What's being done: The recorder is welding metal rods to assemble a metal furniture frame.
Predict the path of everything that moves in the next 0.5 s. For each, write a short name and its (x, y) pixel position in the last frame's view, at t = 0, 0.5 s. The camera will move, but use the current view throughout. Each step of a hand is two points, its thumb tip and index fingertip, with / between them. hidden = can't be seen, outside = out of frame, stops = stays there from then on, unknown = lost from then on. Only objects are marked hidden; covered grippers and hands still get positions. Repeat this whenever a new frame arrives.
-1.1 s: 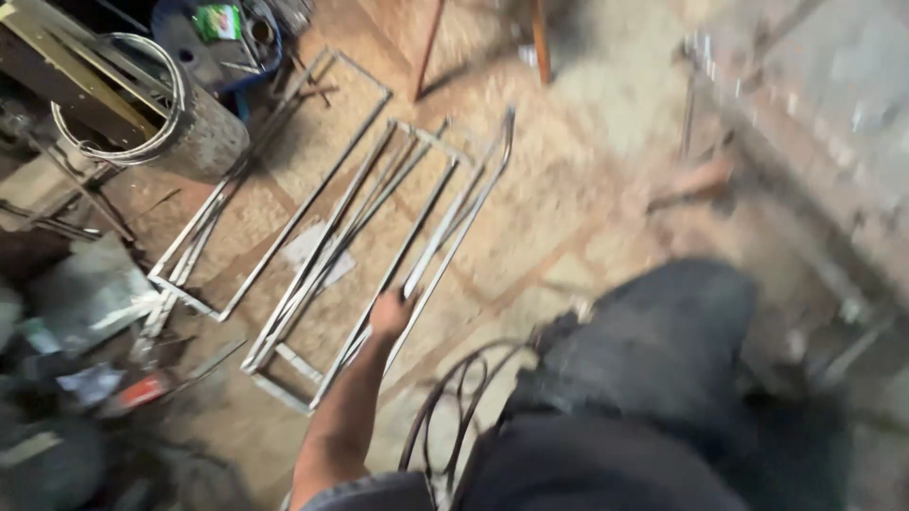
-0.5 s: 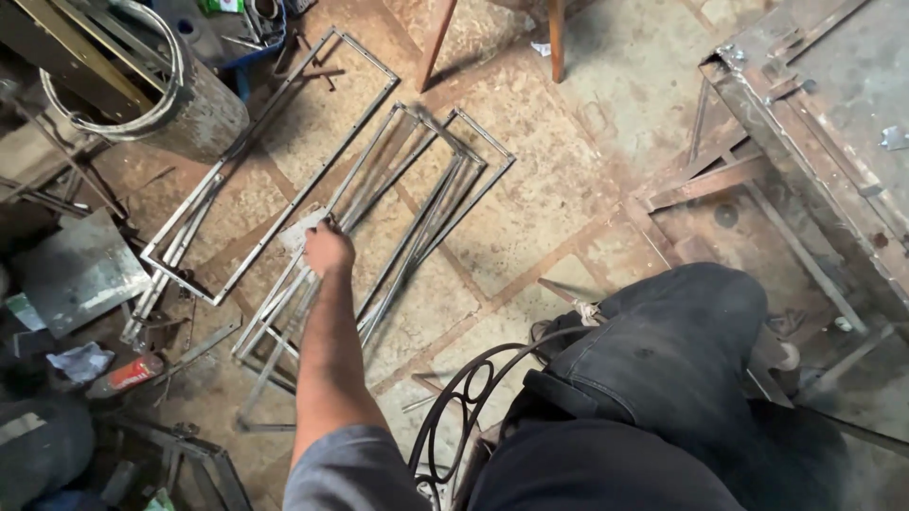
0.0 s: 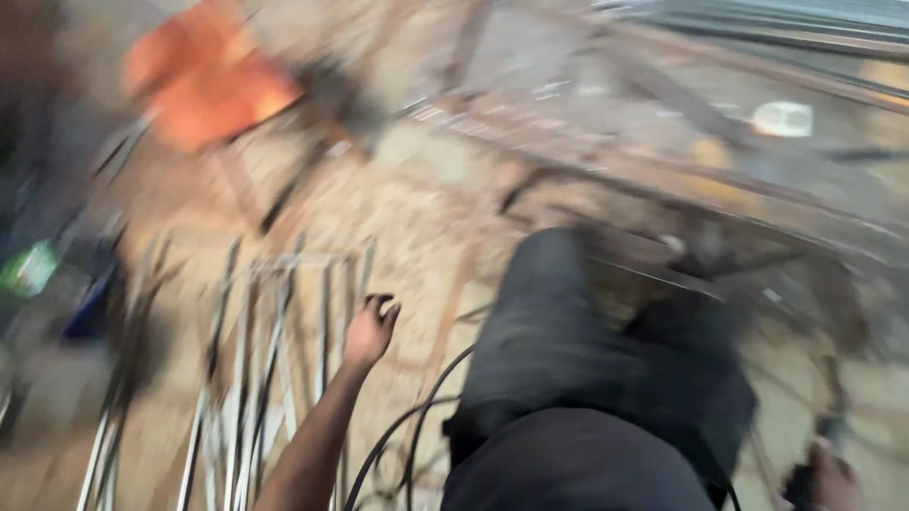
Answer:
black welding torch: (828, 423) outside
left hand: (398, 308)/(389, 298) (767, 244)/(764, 211)
right hand: (807, 435)/(795, 454) outside

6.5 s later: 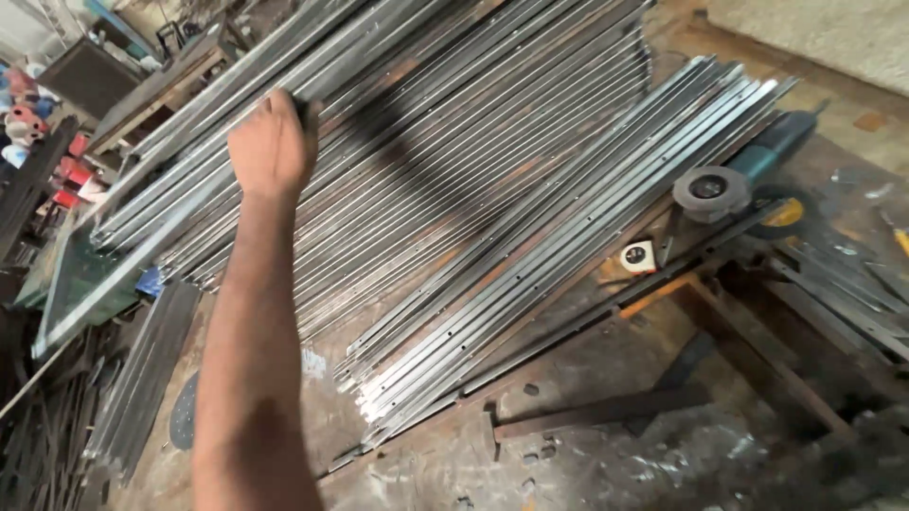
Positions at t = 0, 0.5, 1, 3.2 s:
angle-iron metal frame: (241, 170) (105, 291) outside hidden
left hand: (318, 102)/(282, 108) outside outside unknown

